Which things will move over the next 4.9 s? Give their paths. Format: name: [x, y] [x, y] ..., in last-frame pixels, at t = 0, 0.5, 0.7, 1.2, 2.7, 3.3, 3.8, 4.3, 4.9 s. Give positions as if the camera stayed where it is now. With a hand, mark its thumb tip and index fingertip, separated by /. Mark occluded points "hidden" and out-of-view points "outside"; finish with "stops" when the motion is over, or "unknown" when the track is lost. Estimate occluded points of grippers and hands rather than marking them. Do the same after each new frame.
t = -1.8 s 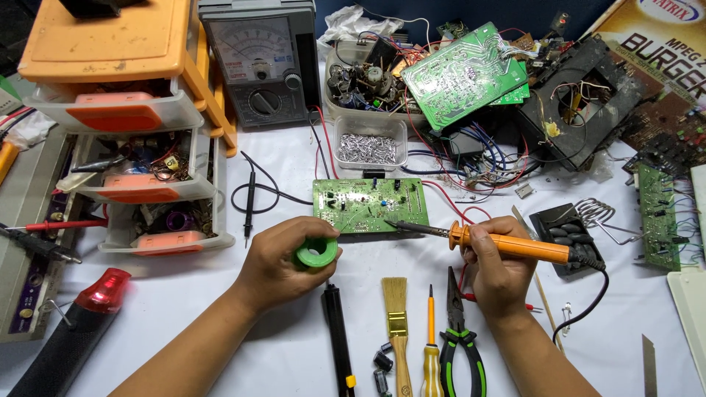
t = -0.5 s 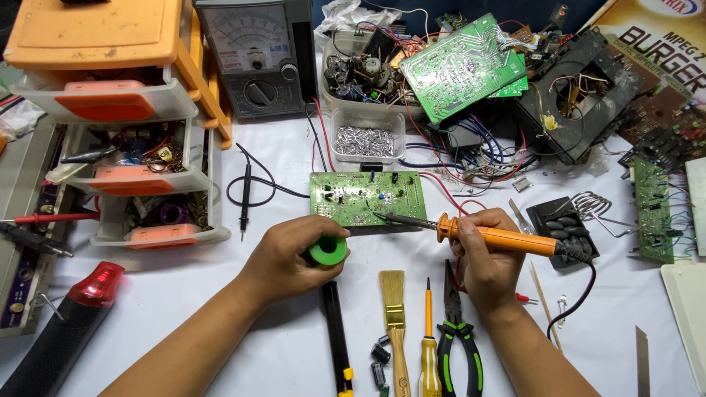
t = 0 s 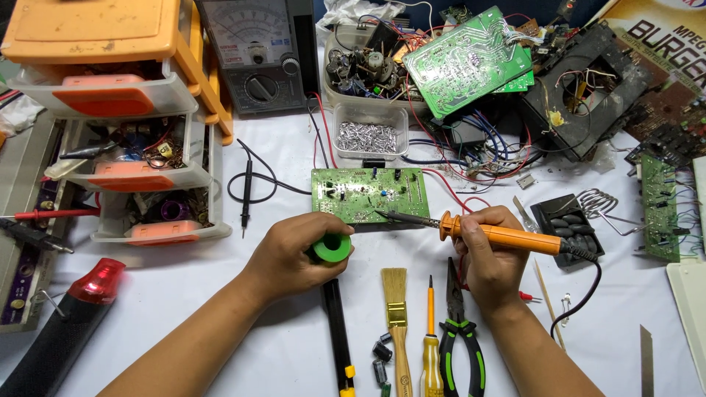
orange soldering iron: [475, 230] [475, 231] [474, 231] [475, 232] [493, 231] [495, 230] [488, 230] [474, 230] [470, 230]
green spool of solder wire: [331, 246] [327, 244] [323, 241] [320, 241] [313, 244] [312, 244] [289, 222] [308, 234] [319, 244]
left hand: [348, 256]/[351, 234] [348, 253]/[349, 230] [345, 248]/[343, 227] [343, 248]/[341, 227] [335, 247]/[337, 230] [337, 251]/[336, 230] [315, 223]/[310, 206] [331, 238]/[328, 220] [342, 251]/[338, 230]
right hand: [471, 221]/[463, 224] [471, 222]/[463, 224] [470, 221]/[463, 223] [470, 222]/[463, 226] [488, 218]/[478, 223] [491, 218]/[481, 223] [481, 217]/[472, 223] [469, 218]/[460, 221] [463, 221]/[456, 222]

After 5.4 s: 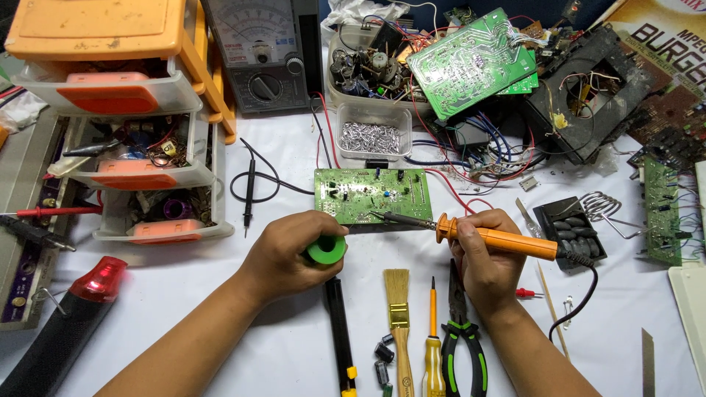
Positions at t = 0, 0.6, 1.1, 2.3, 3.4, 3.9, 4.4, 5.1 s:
orange soldering iron: [472, 234] [472, 234] [470, 234] [470, 236] [477, 236] [489, 236] [496, 233] [504, 227]
green spool of solder wire: [324, 248] [326, 249] [327, 248] [314, 236] [308, 230] [317, 240] [306, 233] [277, 199]
left hand: [350, 256]/[343, 235] [351, 256]/[344, 236] [353, 255]/[346, 235] [343, 240]/[333, 222] [334, 235]/[328, 217] [341, 248]/[336, 231] [336, 239]/[327, 220] [300, 196]/[283, 180]
right hand: [466, 224]/[459, 226] [466, 226]/[458, 229] [465, 227]/[456, 230] [465, 228]/[457, 230] [473, 225]/[464, 226] [488, 224]/[478, 227] [493, 222]/[483, 225] [503, 213]/[492, 216]

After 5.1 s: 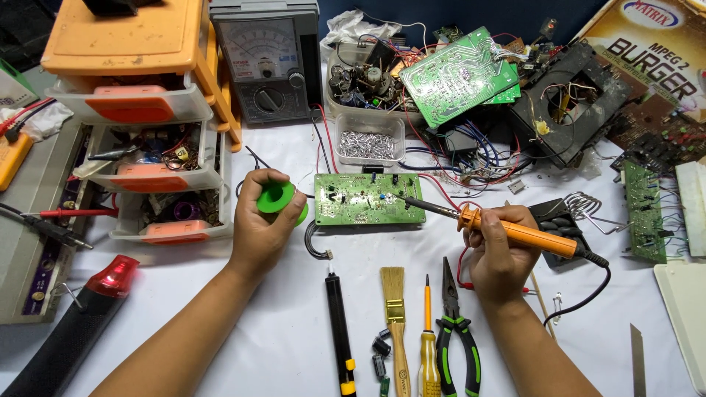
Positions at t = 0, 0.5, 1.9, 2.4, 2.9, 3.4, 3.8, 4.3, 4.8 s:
orange soldering iron: [492, 225] [484, 230] [459, 217] [454, 215] [485, 205] [578, 172] [537, 184] [507, 214] [505, 218]
green spool of solder wire: [280, 201] [286, 198] [273, 227] [268, 232] [270, 234] [272, 235] [273, 239] [280, 240] [281, 240]
left hand: [302, 198]/[286, 184] [305, 203]/[290, 177] [294, 231]/[290, 210] [294, 226]/[288, 217] [297, 227]/[293, 221] [300, 233]/[292, 221] [301, 232]/[297, 225] [305, 236]/[303, 226] [308, 237]/[304, 228]
right hand: [491, 212]/[481, 215] [480, 219]/[471, 222] [457, 204]/[449, 208] [447, 204]/[441, 204] [480, 192]/[473, 196] [578, 161]/[577, 167] [540, 168]/[536, 173] [506, 200]/[498, 202] [505, 205]/[495, 209]

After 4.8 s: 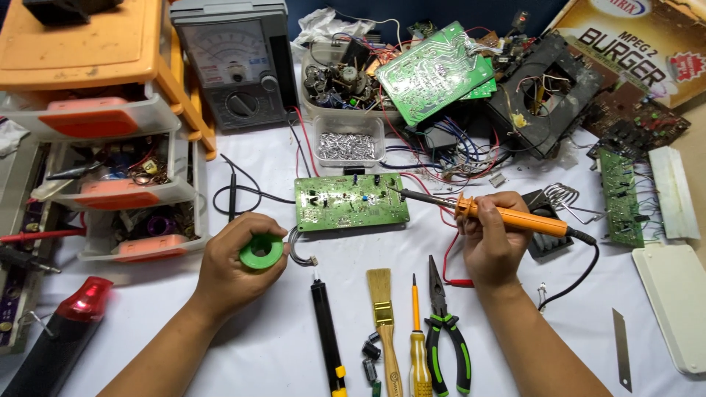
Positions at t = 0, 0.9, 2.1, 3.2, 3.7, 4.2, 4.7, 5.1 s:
orange soldering iron: [487, 213] [510, 203] [455, 218] [445, 220] stops
green spool of solder wire: [260, 250] [253, 232] [290, 166] [306, 175] stops
left hand: [289, 245]/[284, 237] [282, 231]/[276, 216] [304, 184]/[288, 151] [311, 186]/[314, 157] stops
right hand: [485, 201]/[477, 205] [508, 188]/[499, 192] [452, 207]/[449, 212] [442, 210]/[441, 213] [440, 209]/[435, 210] stops

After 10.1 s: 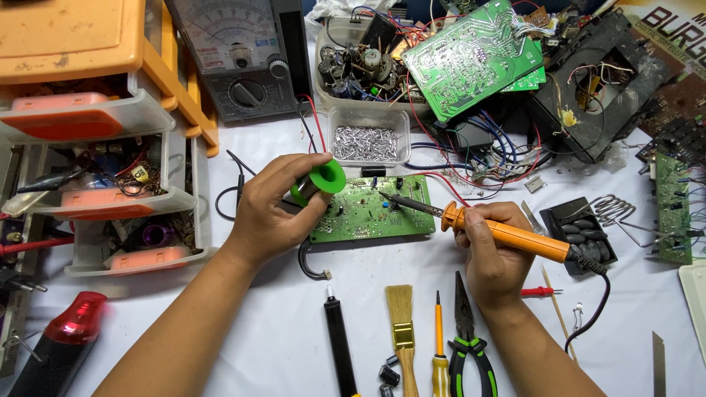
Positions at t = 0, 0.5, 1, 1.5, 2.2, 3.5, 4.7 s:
orange soldering iron: [477, 226] [489, 229] outside outside outside outside outside
green spool of solder wire: [320, 181] [318, 179] [318, 180] [313, 177] [306, 172] [275, 209] [234, 311]
left hand: [326, 189]/[329, 155] [325, 188]/[327, 154] [323, 192]/[324, 157] [315, 188]/[317, 155] [312, 186]/[305, 147] [291, 221]/[267, 174] [313, 363]/[365, 352]
right hand: [476, 213]/[468, 215] [488, 213]/[479, 220] outside outside outside [587, 310]/[589, 304] [536, 304]/[519, 283]

